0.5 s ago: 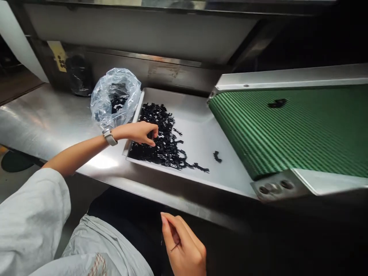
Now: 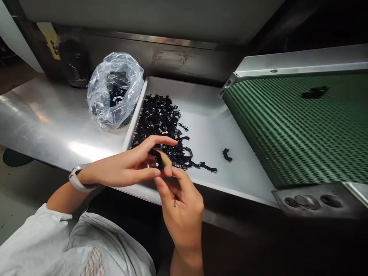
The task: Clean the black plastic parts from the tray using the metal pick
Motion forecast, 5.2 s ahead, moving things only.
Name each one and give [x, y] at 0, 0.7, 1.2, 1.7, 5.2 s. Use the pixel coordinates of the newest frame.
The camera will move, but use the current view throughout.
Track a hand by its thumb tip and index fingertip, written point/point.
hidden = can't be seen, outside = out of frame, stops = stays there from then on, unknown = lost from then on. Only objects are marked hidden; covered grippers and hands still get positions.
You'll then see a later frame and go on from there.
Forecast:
thin metal pick: [175, 202] [170, 170] [168, 157] [191, 189] [181, 208]
curved black plastic part: [157, 157] [123, 173] [128, 184] [130, 163] [149, 184]
curved black plastic part: hidden hidden [159, 144] [159, 170] [152, 206]
left hand: [167, 170]/[179, 144] [132, 172]/[144, 172] [126, 185]/[147, 179] [128, 163]/[136, 168] [144, 182]/[143, 187]
right hand: [159, 175]/[161, 175] [147, 152]/[144, 144] [159, 148]/[153, 142] [167, 171]/[159, 167] [171, 210]/[164, 189]

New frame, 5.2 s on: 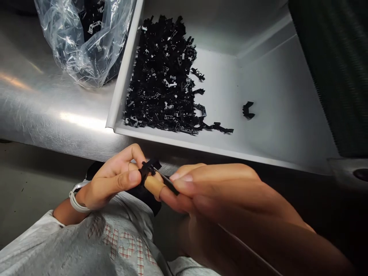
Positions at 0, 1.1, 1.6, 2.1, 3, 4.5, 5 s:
thin metal pick: [210, 219] [207, 223] [215, 216] [188, 186] hidden hidden [201, 212]
curved black plastic part: [148, 168] [146, 169] [148, 166] [142, 162] [147, 171] [145, 172] [145, 167]
curved black plastic part: [154, 203] [151, 203] [155, 199] hidden hidden [149, 201] [146, 195]
left hand: [139, 168]/[140, 172] [138, 173]/[139, 175] [141, 168]/[141, 171] [132, 161]/[136, 167] [137, 174]/[141, 175] [137, 172]/[139, 173] [137, 168]/[138, 170]
right hand: [185, 207]/[179, 189] [166, 192]/[175, 192] [158, 193]/[161, 196] [213, 207]/[187, 198] unknown

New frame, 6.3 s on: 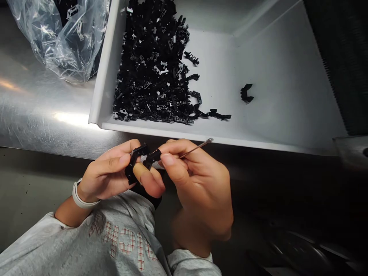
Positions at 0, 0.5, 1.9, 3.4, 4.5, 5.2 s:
thin metal pick: [189, 152] [194, 150] [185, 151] [201, 152] [182, 149] [178, 177]
curved black plastic part: [133, 159] [132, 162] [152, 167] [135, 142] [139, 172] [142, 170]
curved black plastic part: [152, 159] [153, 163] [164, 172] [165, 163] [158, 169] [148, 159]
left hand: [130, 154]/[136, 164] [131, 157]/[134, 166] [144, 164]/[141, 172] [136, 131]/[143, 144] [133, 169]/[142, 187] [150, 174]/[157, 183]
right hand: [154, 151]/[158, 165] [166, 152]/[158, 152] [147, 173]/[160, 152] [177, 153]/[164, 157] [166, 151]/[157, 159] [147, 170]/[150, 166]

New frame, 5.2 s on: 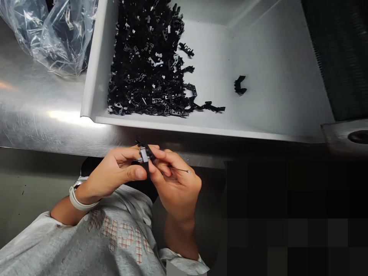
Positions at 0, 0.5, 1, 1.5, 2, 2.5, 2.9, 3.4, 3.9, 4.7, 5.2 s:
thin metal pick: [175, 169] [179, 169] [185, 173] [177, 171] [176, 168] [177, 166] [178, 170] [178, 173] [184, 180] [179, 184] [179, 178]
curved black plastic part: [138, 163] [126, 154] [137, 159] [138, 164] [139, 161] [138, 161] [139, 161] [139, 164] [138, 176] [140, 181] [111, 181]
curved black plastic part: [145, 153] [151, 146] [154, 150] [147, 151] [147, 150] [146, 149] [146, 151] [145, 153] [146, 160] [140, 166] [109, 157]
left hand: [146, 167]/[154, 176] [138, 157]/[133, 156] [142, 167]/[141, 156] [143, 172]/[144, 161] [146, 166]/[147, 158] [142, 166]/[145, 160] [144, 167]/[148, 158] [146, 175]/[147, 161] [147, 197]/[149, 173] [147, 207]/[154, 184] [117, 205]/[117, 180]
right hand: [144, 163]/[146, 159] [155, 158]/[147, 168] [159, 161]/[148, 168] [153, 162]/[148, 173] [155, 158]/[149, 169] [158, 157]/[150, 170] [150, 166]/[147, 171] [151, 166]/[149, 172] [159, 172]/[149, 178] [149, 170]/[143, 176] [162, 162]/[154, 180]

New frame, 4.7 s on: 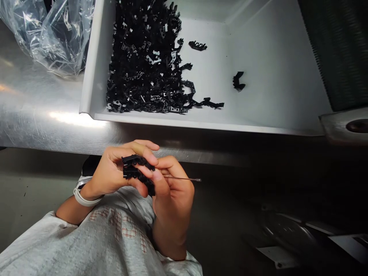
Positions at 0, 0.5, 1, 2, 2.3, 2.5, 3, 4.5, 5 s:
thin metal pick: [178, 179] [178, 173] [180, 175] [177, 184] [173, 184] [175, 185] [172, 183] [166, 177] [168, 179]
curved black plastic part: [140, 176] [110, 174] hidden hidden hidden hidden hidden hidden hidden
curved black plastic part: [139, 160] [108, 152] hidden hidden hidden hidden hidden hidden hidden
left hand: [147, 200]/[153, 177] [117, 197]/[116, 173] [61, 15]/outside [125, 102]/[128, 103] [129, 101]/[134, 105] [131, 100]/[132, 103] [130, 85]/[134, 90] [113, 73]/[126, 85] [123, 89]/[125, 95]
right hand: [148, 166]/[143, 172] [162, 157]/[154, 176] [165, 159]/[156, 175] [162, 168]/[154, 184] [157, 169]/[151, 184] [160, 169]/[152, 184] [158, 167]/[151, 183] [146, 164]/[145, 180] [148, 166]/[146, 182]

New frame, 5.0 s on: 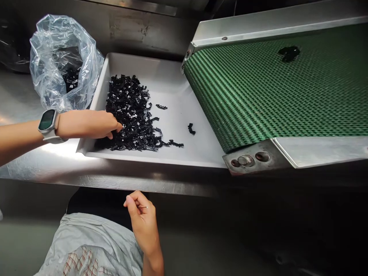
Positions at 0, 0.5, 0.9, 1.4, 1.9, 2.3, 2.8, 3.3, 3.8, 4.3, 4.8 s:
thin metal pick: [142, 206] [161, 205] [163, 225] [168, 220] [159, 195] [152, 190] [151, 200] [155, 195] [159, 190] [155, 186] [146, 219]
curved black plastic part: hidden hidden [124, 180] [123, 174] [130, 181] [129, 181] [126, 189] [127, 187] [123, 172] [121, 181] [120, 171]
curved black plastic part: hidden hidden [134, 194] [144, 188] [142, 190] [138, 193] [139, 196] [141, 189] [140, 185] [139, 179] [131, 175]
right hand: [126, 193]/[125, 210] [139, 191]/[136, 196] [127, 195]/[130, 181] [137, 190]/[144, 185] [138, 180]/[137, 186] [130, 180]/[132, 189] [127, 188]/[127, 190] [129, 181]/[130, 189] [136, 178]/[140, 179] [130, 177]/[132, 180] [127, 189]/[131, 182]

